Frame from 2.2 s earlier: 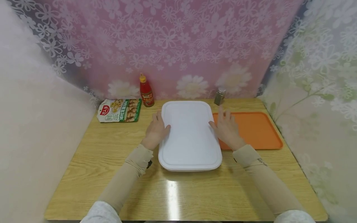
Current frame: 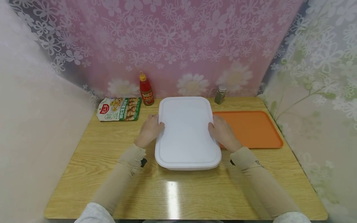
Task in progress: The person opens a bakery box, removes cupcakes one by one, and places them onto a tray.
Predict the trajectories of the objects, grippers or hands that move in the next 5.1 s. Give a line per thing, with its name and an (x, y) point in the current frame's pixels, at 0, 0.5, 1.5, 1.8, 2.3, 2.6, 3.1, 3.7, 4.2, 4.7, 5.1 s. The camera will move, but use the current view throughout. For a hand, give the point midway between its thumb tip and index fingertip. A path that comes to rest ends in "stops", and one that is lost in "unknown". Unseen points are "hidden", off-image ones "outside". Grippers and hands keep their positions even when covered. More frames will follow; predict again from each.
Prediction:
white plastic box lid: (186, 130) (181, 129) (169, 128) (165, 128) (158, 128) (155, 129) (148, 130) (137, 131) (129, 134) (124, 137) (121, 141)
left hand: (164, 118) (160, 117) (147, 115) (143, 115) (136, 116) (133, 117) (126, 118) (116, 120) (108, 125) (103, 127) (100, 129)
right hand: (215, 120) (211, 117) (198, 118) (194, 116) (188, 116) (184, 117) (176, 119) (164, 120) (156, 125) (151, 133) (148, 136)

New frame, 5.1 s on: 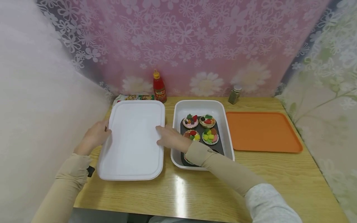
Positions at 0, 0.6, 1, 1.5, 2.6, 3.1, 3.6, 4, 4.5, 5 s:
white plastic box lid: (135, 138) (133, 143) (132, 146) (131, 148) (130, 150) (130, 151) (130, 153) stops
left hand: (115, 125) (114, 129) (113, 132) (112, 135) (112, 138) (111, 142) (112, 144) (113, 143) (134, 122) (162, 118)
right hand: (160, 134) (159, 142) (157, 146) (156, 149) (156, 152) (156, 153) (155, 152) (155, 151) (155, 138) (193, 120)

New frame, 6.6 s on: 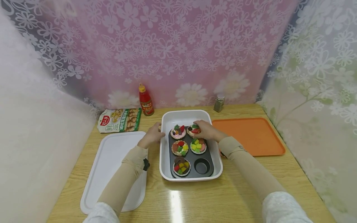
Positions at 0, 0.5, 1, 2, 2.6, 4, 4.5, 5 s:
tan cupcake with strawberry and dark berry: (195, 130) (194, 130) (195, 130) (196, 125) (198, 122) (215, 113) (220, 115) (221, 118)
right hand: (197, 129) (196, 131) (196, 131) (197, 125) (199, 121) (216, 110) (221, 113) (222, 116)

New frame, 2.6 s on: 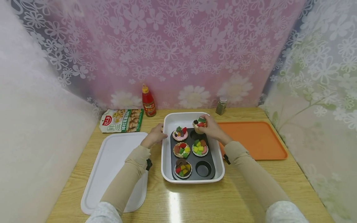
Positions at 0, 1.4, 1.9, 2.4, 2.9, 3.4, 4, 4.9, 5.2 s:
tan cupcake with strawberry and dark berry: (200, 124) (218, 115) (223, 117) (224, 120) (223, 122) stops
right hand: (202, 123) (219, 113) (224, 116) (224, 118) (223, 120) (223, 121) (225, 121) (198, 114) (192, 117)

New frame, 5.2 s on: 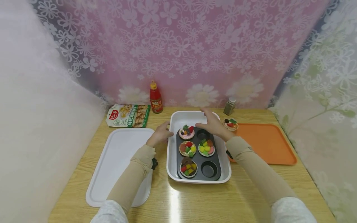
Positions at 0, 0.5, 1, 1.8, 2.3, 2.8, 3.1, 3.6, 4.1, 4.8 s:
pink frosted cupcake with berries: (187, 132) (187, 132) (187, 132) (186, 132) (187, 132) (187, 132) (186, 132) (186, 132) (187, 129) (192, 121)
right hand: (201, 116) (193, 120) (189, 125) (188, 130) (187, 130) (187, 131) (187, 131) (188, 131) (188, 128) (195, 119)

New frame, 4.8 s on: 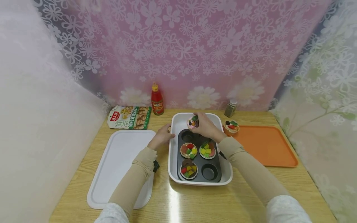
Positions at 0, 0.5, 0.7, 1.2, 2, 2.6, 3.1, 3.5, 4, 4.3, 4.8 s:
pink frosted cupcake with berries: (194, 123) (199, 121) (202, 121) (210, 119) (227, 116) (242, 115) (249, 118) (250, 122) (249, 124) stops
right hand: (196, 121) (201, 120) (204, 119) (212, 118) (229, 115) (242, 113) (250, 116) (252, 120) (251, 123) stops

